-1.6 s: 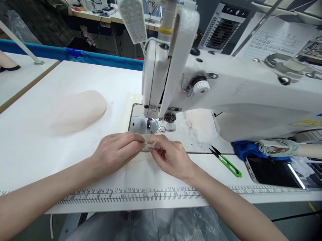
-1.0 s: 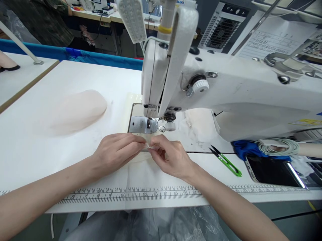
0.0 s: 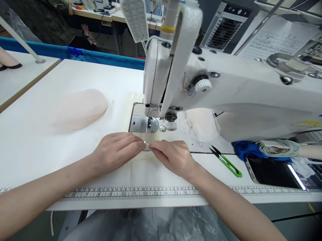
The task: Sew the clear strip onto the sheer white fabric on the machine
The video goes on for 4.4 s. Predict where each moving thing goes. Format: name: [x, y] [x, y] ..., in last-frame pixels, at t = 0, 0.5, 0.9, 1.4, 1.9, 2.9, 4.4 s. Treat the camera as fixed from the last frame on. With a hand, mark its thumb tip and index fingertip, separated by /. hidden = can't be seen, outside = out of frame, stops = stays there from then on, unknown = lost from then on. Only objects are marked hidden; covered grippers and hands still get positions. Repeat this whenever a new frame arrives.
sheer white fabric piece: [146, 150] [147, 153] [148, 159] [149, 148] [149, 140] [151, 138] [151, 137]
left hand: [141, 147]/[143, 146] [145, 144]/[146, 148] [148, 151]/[146, 156] [144, 146]/[149, 144] [146, 142]/[151, 135] [147, 140]/[151, 132] [146, 139]/[154, 138]
right hand: [154, 147]/[151, 146] [156, 152]/[154, 157] [153, 150]/[156, 155] [153, 133]/[152, 135] [153, 136]/[152, 128] [155, 132]/[153, 123] [159, 138]/[157, 140]

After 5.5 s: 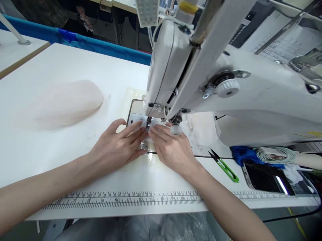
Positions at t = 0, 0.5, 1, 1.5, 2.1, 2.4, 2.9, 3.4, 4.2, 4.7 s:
left hand: [146, 145]/[150, 133] [147, 145]/[150, 133] [147, 143]/[149, 130] [148, 149]/[152, 135] [129, 121]/[129, 117] [145, 143]/[149, 133] [145, 148]/[149, 134] [146, 147]/[148, 134] [142, 140]/[147, 136] [138, 145]/[146, 137]
right hand: [159, 138]/[149, 132] [160, 138]/[149, 131] [159, 136]/[151, 128] [158, 131]/[154, 122] [166, 138]/[151, 137] [157, 141]/[149, 140] [161, 140]/[150, 137] [162, 139]/[150, 137] [155, 135]/[149, 134] [151, 143]/[148, 139]

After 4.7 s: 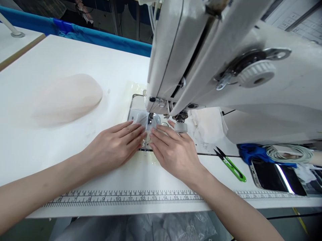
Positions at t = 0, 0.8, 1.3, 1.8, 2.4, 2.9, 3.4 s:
sheer white fabric piece: [148, 127] [147, 125] [146, 123] [146, 122] [145, 116] [112, 190] [5, 167]
left hand: [140, 144]/[148, 135] [140, 142]/[148, 134] [142, 142]/[149, 133] [143, 141]/[147, 132] [138, 129]/[144, 119] unknown
right hand: [153, 141]/[150, 136] [153, 141]/[151, 135] [159, 135]/[151, 128] [167, 134]/[152, 129] [162, 132]/[153, 125] [102, 207]/[106, 165] [21, 148]/[49, 152]

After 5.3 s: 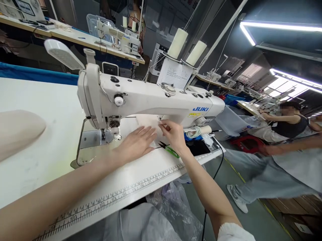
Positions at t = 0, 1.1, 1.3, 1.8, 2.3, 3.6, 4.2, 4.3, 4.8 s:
sheer white fabric piece: [150, 127] [110, 176] [109, 172] [107, 166] [108, 165] [103, 162] [103, 162] [103, 161] [104, 167]
left hand: [151, 148]/[154, 136] [95, 157]/[104, 163] [107, 163]/[107, 159] [100, 158]/[106, 153] [105, 150]/[106, 147] [97, 155]/[96, 156] [97, 156]/[97, 155] [97, 155]/[96, 156] [96, 162]/[106, 157]
right hand: [161, 126]/[158, 124] [100, 155]/[120, 163] [95, 152]/[113, 164] [99, 142]/[118, 159] [106, 154]/[107, 155] [108, 153]/[103, 151] [109, 155]/[101, 154] [107, 154]/[102, 155] [107, 162]/[109, 171]

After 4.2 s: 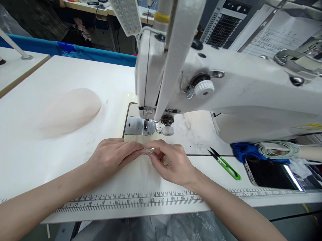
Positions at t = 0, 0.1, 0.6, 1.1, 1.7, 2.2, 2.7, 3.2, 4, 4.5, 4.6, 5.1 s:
sheer white fabric piece: [147, 161] [147, 161] [148, 169] [138, 168] [143, 151] [145, 149] [146, 145] [147, 142] [142, 151] [147, 142] [148, 138] [145, 142]
left hand: [141, 151]/[140, 150] [142, 152]/[140, 151] [141, 161]/[151, 157] [137, 155]/[128, 164] [135, 146]/[141, 145] [137, 145]/[148, 138] [140, 140]/[148, 132] [141, 140]/[149, 132] [126, 175]/[133, 166] [138, 136]/[144, 139] [145, 136]/[144, 138] [138, 142]/[135, 149]
right hand: [153, 154]/[145, 150] [152, 153]/[146, 152] [151, 164]/[152, 175] [142, 156]/[141, 161] [147, 134]/[146, 138] [150, 137]/[147, 133] [150, 138]/[149, 132] [151, 136]/[150, 131] [151, 159]/[149, 152] [159, 141]/[149, 140] [161, 135]/[152, 133] [156, 142]/[152, 147]

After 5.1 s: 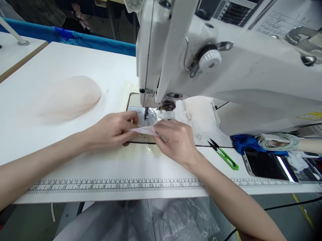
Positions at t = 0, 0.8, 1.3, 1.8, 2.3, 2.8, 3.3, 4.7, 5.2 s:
sheer white fabric piece: [145, 130] [144, 129] [146, 126] [144, 124] [143, 120] stops
left hand: [139, 129]/[136, 137] [138, 141]/[149, 133] [139, 129]/[149, 122] [138, 127]/[148, 125] [140, 117]/[145, 123] [137, 119]/[146, 120] unknown
right hand: [156, 130]/[153, 135] [155, 135]/[149, 137] [155, 124]/[149, 125] [153, 126]/[147, 127] [152, 119]/[151, 125] [152, 118]/[150, 121] [152, 118]/[149, 120] [156, 128]/[152, 135] [158, 124]/[149, 124]

